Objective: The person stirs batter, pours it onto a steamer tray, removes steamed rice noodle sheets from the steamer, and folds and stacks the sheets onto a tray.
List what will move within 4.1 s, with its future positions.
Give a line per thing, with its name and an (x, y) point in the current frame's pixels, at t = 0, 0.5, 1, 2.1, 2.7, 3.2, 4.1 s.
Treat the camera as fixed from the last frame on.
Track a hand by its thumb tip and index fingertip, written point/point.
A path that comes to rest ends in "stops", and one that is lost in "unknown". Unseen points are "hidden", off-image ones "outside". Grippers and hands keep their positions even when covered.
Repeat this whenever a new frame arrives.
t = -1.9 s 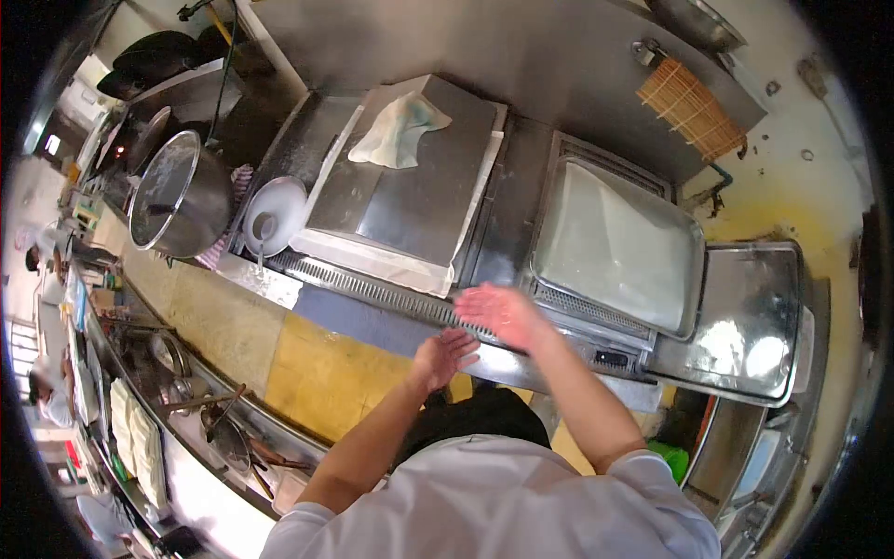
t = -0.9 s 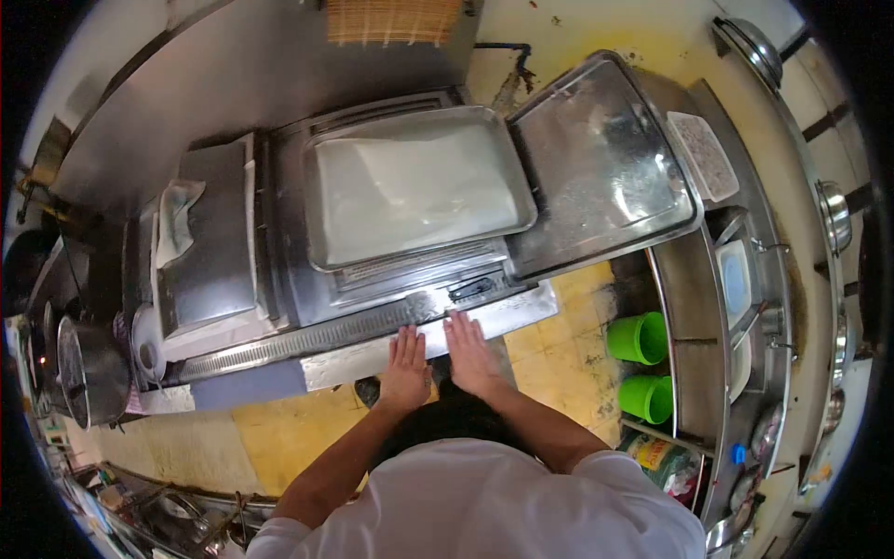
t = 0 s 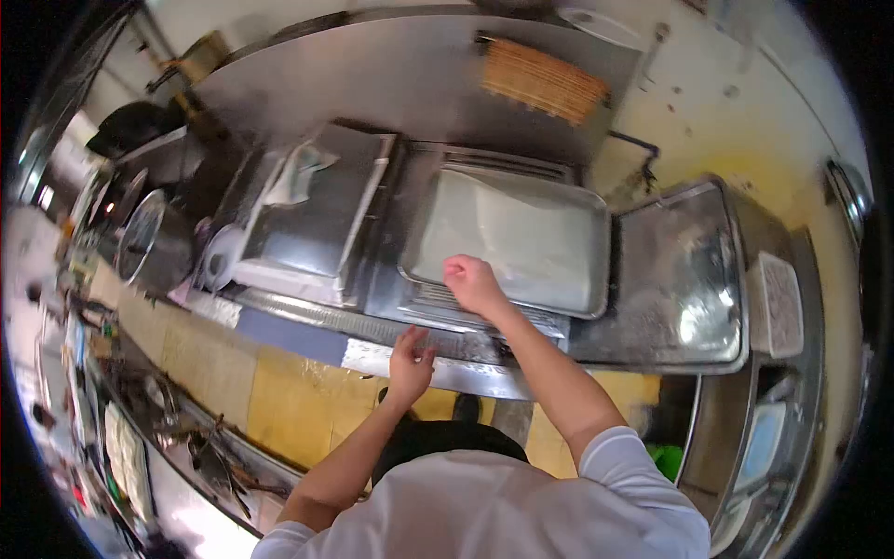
stainless steel steamer lid: (321, 203) (321, 203) (321, 203) (314, 211) (309, 206) (194, 125) (104, 400)
small white towel with blue patch: (299, 172) (299, 172) (299, 172) (292, 175) (290, 171) (171, 125) (95, 406)
left hand: (431, 351)/(427, 332) (338, 352)/(347, 349) (208, 328)/(238, 312) (244, 301)/(248, 295) (223, 307)/(223, 299) (192, 314)/(192, 305) (143, 450)/(144, 447)
right hand: (447, 275)/(448, 265) (399, 247)/(390, 255) (220, 344)/(218, 321) (275, 173)/(295, 177) (279, 170)/(293, 168) (153, 141)/(169, 127) (98, 408)/(92, 401)

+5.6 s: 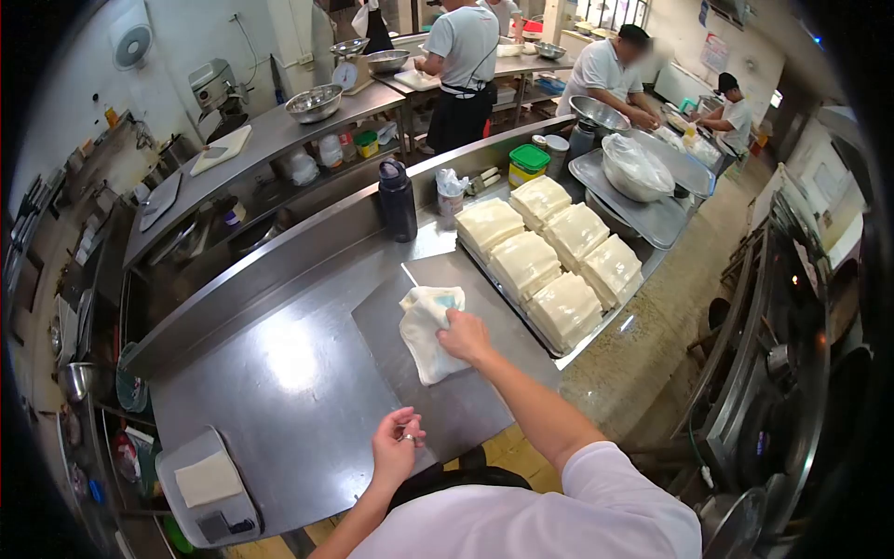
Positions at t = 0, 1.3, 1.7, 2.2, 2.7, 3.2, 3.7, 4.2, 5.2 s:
stainless steel steamer lid: (447, 356) (454, 381) (454, 381) hidden hidden hidden hidden hidden hidden
small white towel with blue patch: (432, 330) (450, 365) (450, 365) hidden hidden hidden hidden hidden hidden
left hand: (414, 422)/(412, 410) outside outside outside unknown
right hand: (442, 331)/(452, 323) outside outside unknown

